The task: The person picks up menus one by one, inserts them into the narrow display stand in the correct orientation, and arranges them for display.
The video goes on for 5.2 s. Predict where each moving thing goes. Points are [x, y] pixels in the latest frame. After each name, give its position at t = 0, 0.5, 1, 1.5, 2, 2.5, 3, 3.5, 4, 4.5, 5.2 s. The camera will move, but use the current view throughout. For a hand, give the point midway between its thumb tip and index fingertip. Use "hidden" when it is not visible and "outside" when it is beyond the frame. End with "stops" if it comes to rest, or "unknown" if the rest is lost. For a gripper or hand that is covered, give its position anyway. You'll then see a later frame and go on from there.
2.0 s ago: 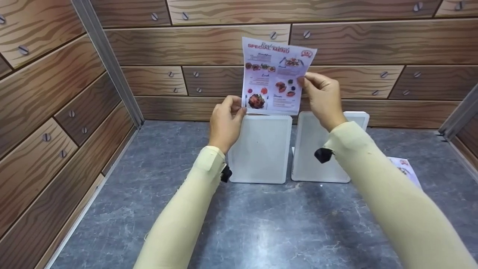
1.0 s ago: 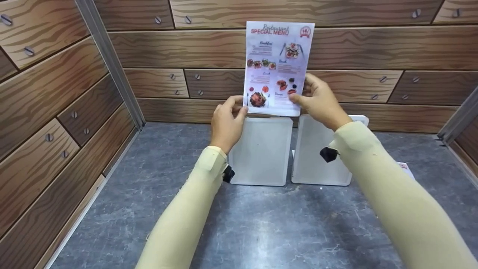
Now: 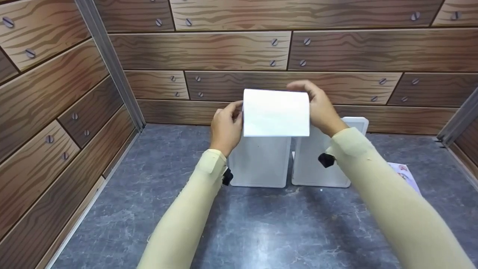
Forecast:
printed restaurant menu sheet: [276, 111] [279, 78] [279, 78] [275, 78] [274, 79] [274, 85] [267, 92] [264, 99] [261, 103] [261, 109] [261, 113]
left hand: [250, 112] [252, 113] [251, 114] [247, 116] [245, 117] [245, 121] [244, 114] [244, 121] [241, 115] [242, 119] [240, 115]
right hand: [293, 100] [303, 79] [302, 80] [300, 81] [298, 82] [300, 88] [293, 93] [292, 98] [289, 100] [291, 104] [292, 105]

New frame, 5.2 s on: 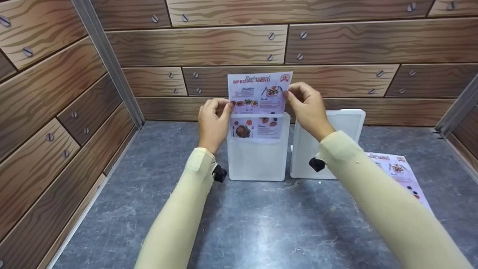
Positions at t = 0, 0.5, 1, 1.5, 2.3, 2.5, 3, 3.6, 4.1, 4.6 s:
printed restaurant menu sheet: [259, 107] [258, 113] [259, 112] [258, 122] [259, 126] [257, 129] [257, 130] [258, 138] [258, 138] [257, 142]
right hand: [290, 99] [289, 105] [290, 100] [290, 110] [290, 103] [288, 106] [290, 103] [289, 109] stops

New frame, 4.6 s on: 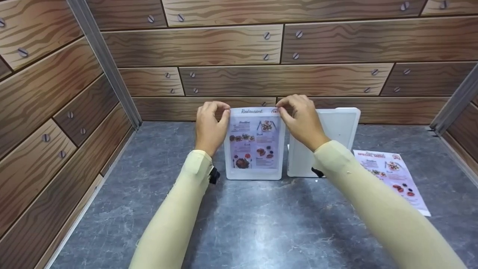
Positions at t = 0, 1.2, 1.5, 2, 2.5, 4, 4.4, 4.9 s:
printed restaurant menu sheet: [254, 140] [255, 145] [255, 146] [255, 146] [255, 146] [253, 146] [252, 146] [243, 144]
white display stand: [254, 146] [254, 146] [254, 146] [254, 146] [254, 146] [253, 146] [252, 146] [243, 144]
left hand: [236, 114] [240, 121] [238, 119] [234, 131] [237, 134] [240, 153] [238, 154] [230, 152]
right hand: [284, 112] [284, 117] [286, 119] [326, 136] [361, 144] [350, 154] stops

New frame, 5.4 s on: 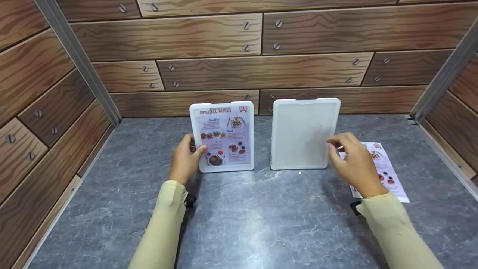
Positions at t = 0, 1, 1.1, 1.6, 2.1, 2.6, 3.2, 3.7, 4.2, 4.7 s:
left hand: [212, 146] [206, 132] [212, 130] [269, 151] [282, 158] [283, 159] [283, 160] [281, 159] [277, 157] [276, 157]
right hand: [333, 147] [337, 147] [338, 146] [339, 143] [334, 148] [330, 149] [329, 150] [326, 151] [322, 153] [322, 153]

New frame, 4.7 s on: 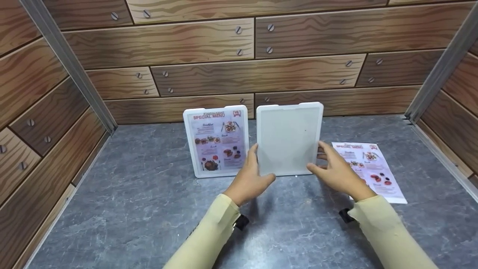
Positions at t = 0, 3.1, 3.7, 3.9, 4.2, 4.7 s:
printed restaurant menu sheet: [367, 170] [360, 169] [356, 165] [356, 160] [361, 151] [365, 141]
left hand: [272, 161] [324, 192] [319, 185] [318, 182] [312, 175] [300, 160]
right hand: [317, 155] [382, 178] [381, 162] [383, 157] [388, 151] [389, 143]

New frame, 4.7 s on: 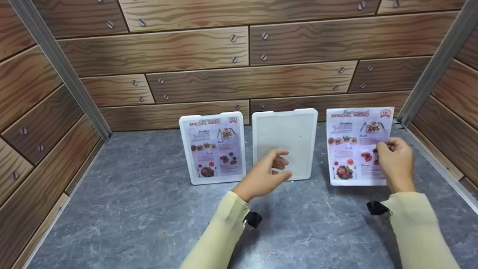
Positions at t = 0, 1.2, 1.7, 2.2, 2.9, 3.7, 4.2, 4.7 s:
printed restaurant menu sheet: [358, 146] [299, 152] [288, 155] [287, 160] [292, 153] [297, 146] [310, 142] [301, 145]
left hand: [296, 165] [278, 148] [273, 151] [271, 153] [276, 162] [277, 163] [281, 183] [278, 160]
right hand: [382, 147] [322, 151] [312, 156] [314, 155] [314, 154] [322, 147] [334, 142] [325, 146]

